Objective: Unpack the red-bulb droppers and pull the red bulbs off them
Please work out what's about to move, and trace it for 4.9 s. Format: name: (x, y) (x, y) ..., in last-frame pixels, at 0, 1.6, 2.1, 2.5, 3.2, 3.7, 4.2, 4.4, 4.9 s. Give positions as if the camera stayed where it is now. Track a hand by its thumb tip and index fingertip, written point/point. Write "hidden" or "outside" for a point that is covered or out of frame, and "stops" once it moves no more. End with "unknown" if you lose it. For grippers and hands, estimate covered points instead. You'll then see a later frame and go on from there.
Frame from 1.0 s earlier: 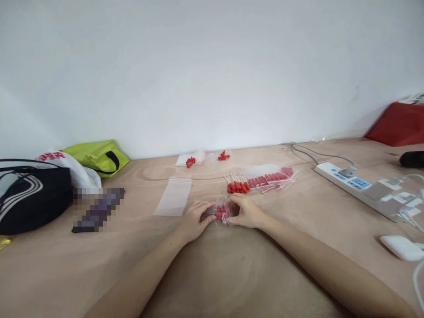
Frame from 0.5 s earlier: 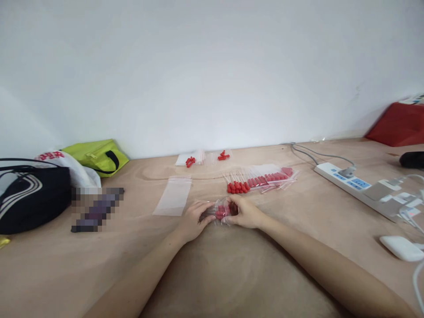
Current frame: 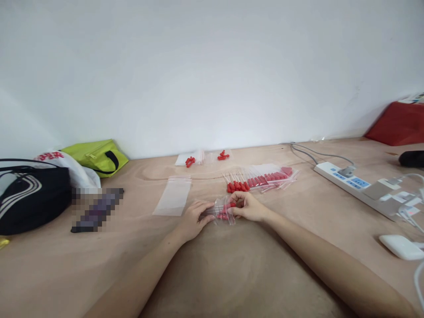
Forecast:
bunch of red-bulb droppers: (229, 205) hidden (221, 185) stops
bunch of red-bulb droppers: hidden (220, 216) (220, 216) (220, 216) (221, 211) (232, 210) (240, 207) (259, 183) (222, 200)
right hand: (227, 213)/(230, 206) (236, 198)/(232, 196) (238, 204)/(237, 207) (235, 209)/(234, 209) (225, 221)/(224, 211) (235, 216)/(237, 213) (241, 215)/(242, 208) (260, 187)/(258, 183) (228, 211)/(216, 206)

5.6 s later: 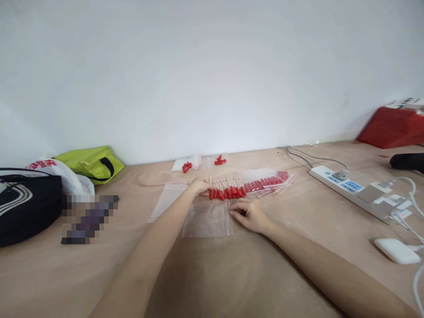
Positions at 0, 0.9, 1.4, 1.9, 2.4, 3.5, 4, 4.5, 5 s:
clear zip bag: (208, 221) (205, 231) (159, 202) (169, 201) (165, 205) stops
clear zip bag: hidden hidden (264, 180) (267, 172) (218, 224) (212, 236) stops
bunch of red-bulb droppers: hidden hidden hidden (272, 166) (224, 210) (220, 223) (219, 220) stops
bunch of red-bulb droppers: hidden hidden hidden (276, 172) (229, 223) (224, 234) (222, 231) (223, 230) (225, 229)
right hand: (233, 213)/(229, 214) (227, 234)/(222, 228) (267, 191)/(262, 179) (280, 167)/(276, 168) (230, 204)/(234, 209) (224, 223)/(228, 207) (230, 219)/(227, 205) (230, 219)/(230, 206) (229, 218)/(232, 205)

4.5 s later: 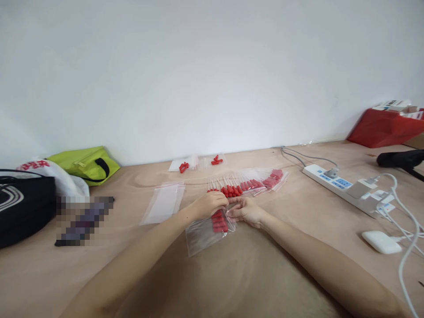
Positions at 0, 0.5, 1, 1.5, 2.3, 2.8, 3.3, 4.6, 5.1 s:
clear zip bag: (209, 232) (212, 232) (212, 231) (211, 228) (211, 230) (214, 223) (216, 220) (217, 220) (217, 224)
bunch of red-bulb droppers: (217, 217) (219, 218) (219, 218) (219, 215) (219, 218) (220, 215) (223, 214) (230, 213) (252, 191)
bunch of red-bulb droppers: (220, 228) (222, 227) (223, 225) (223, 221) (223, 223) (223, 226) (223, 222) (222, 217) (222, 217)
left hand: (226, 206)/(227, 212) (228, 208)/(230, 214) (226, 208)/(225, 213) (223, 206)/(224, 211) (223, 208)/(222, 212) (214, 232)/(218, 212) (215, 224)/(219, 211) (214, 223)/(219, 213) (212, 230)/(217, 215)
right hand: (226, 217)/(226, 205) (225, 216)/(229, 204) (227, 212)/(231, 202) (230, 213)/(226, 211) (234, 214)/(233, 219) (233, 214)/(225, 216) (229, 228)/(227, 212) (230, 221)/(232, 212) (252, 189)/(254, 187)

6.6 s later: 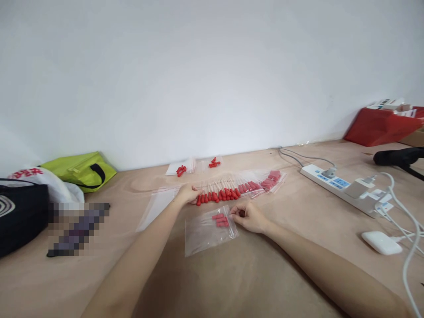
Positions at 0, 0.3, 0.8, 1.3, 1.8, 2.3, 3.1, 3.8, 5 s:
bunch of red-bulb droppers: (219, 221) (219, 221) (219, 223) (222, 225) (235, 221) (243, 211) (219, 207) (195, 197) (195, 198)
left hand: (205, 191)/(199, 194) (210, 222)/(213, 214) (215, 232)/(219, 216) (216, 233)/(218, 216) (216, 234)/(219, 217) (215, 234)/(218, 216) (211, 203)/(216, 206) (204, 192)/(202, 192) (194, 195)/(194, 196)
right hand: (232, 217)/(231, 219) (228, 220)/(228, 219) (224, 236)/(224, 222) (226, 234)/(228, 225) (241, 227)/(235, 223) (246, 219)/(239, 213) (225, 213)/(218, 209) (228, 220)/(222, 216) (232, 212)/(229, 211)

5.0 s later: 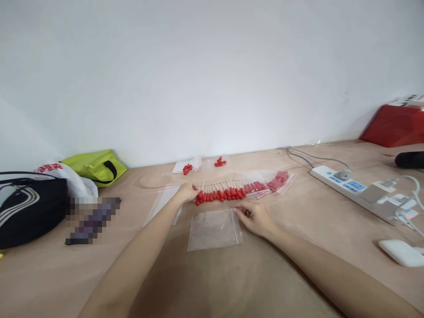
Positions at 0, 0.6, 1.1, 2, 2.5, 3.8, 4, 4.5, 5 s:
clear zip bag: (215, 230) (217, 228) (177, 208) (161, 209) stops
clear zip bag: hidden hidden hidden (269, 180) (235, 212) (214, 232) (214, 232) (212, 228) (213, 228)
bunch of red-bulb droppers: hidden hidden hidden (277, 178) (250, 217) (223, 231) (224, 231) (221, 228) (221, 229)
left hand: (199, 193)/(199, 194) (220, 232)/(224, 218) (175, 201)/(174, 203) (201, 220)/(203, 215) (194, 212)/(200, 205) (230, 220)/(234, 220) (230, 219)/(232, 220) (223, 214)/(227, 220) (224, 215)/(228, 219)
right hand: (237, 211)/(233, 210) (228, 228)/(226, 216) (243, 200)/(241, 202) (283, 177)/(280, 175) (244, 189)/(244, 191) (227, 227)/(236, 210) (227, 227)/(236, 211) (231, 222)/(229, 221) (233, 221)/(234, 225)

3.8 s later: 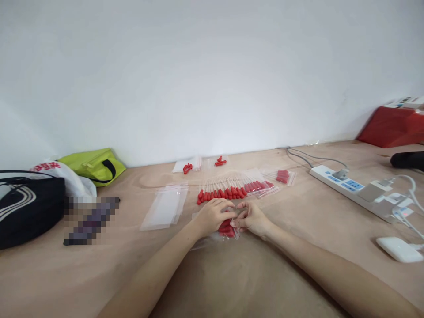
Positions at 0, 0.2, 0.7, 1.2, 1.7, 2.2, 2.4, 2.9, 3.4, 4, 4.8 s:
bunch of red-bulb droppers: (225, 230) (225, 230) (223, 227) (223, 227) (223, 229) (222, 227) (221, 226) (222, 225) (224, 225) (237, 212) (231, 181)
left hand: (231, 219)/(236, 219) (231, 218)/(233, 219) (225, 212)/(228, 218) (226, 214)/(230, 218) (229, 219)/(224, 224) (216, 220)/(224, 213) (215, 236)/(218, 214) (216, 231)/(219, 217) (216, 233)/(220, 218) (213, 230)/(216, 217) (205, 211)/(205, 201)
right hand: (229, 226)/(237, 209) (229, 226)/(237, 210) (233, 221)/(231, 220) (234, 219)/(236, 224) (232, 221)/(237, 227) (239, 224)/(233, 226) (233, 221)/(229, 220) (228, 233)/(226, 221) (232, 231)/(224, 223) (236, 221)/(230, 213) (230, 183)/(228, 179)

